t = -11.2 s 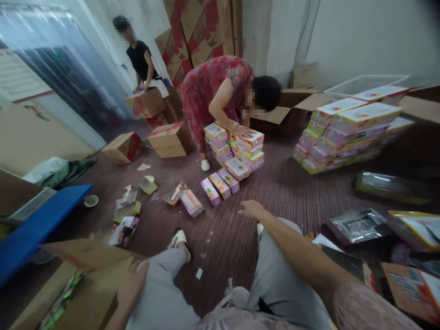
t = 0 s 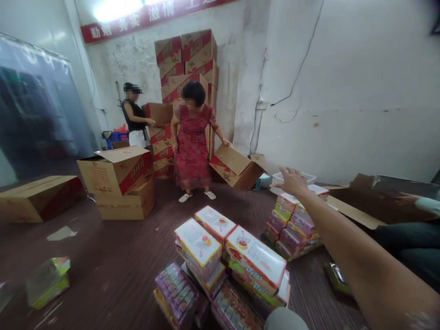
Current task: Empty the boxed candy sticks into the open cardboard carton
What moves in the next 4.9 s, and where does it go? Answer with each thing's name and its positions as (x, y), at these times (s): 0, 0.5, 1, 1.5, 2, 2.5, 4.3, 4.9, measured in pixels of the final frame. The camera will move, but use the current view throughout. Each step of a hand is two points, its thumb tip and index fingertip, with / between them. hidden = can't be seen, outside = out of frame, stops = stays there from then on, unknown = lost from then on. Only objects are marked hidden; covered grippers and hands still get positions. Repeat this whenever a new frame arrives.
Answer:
open brown cardboard carton: (236, 168) (211, 155) (178, 172) (132, 197) outside outside outside outside
right hand: (269, 182)/(277, 167) (227, 144)/(237, 126) unknown

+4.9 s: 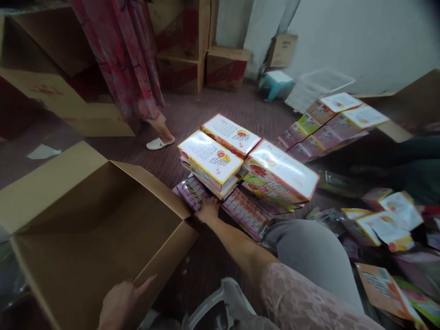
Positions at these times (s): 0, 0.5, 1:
open brown cardboard carton: (96, 238) (107, 247) (106, 243)
purple passion fruit candy box: (194, 193) (208, 213) (239, 230)
left hand: (134, 292)/(147, 276) (147, 279)/(142, 283) (142, 284)/(134, 290)
right hand: (196, 215)/(203, 194) (203, 236)/(214, 212) (254, 235)/(247, 207)

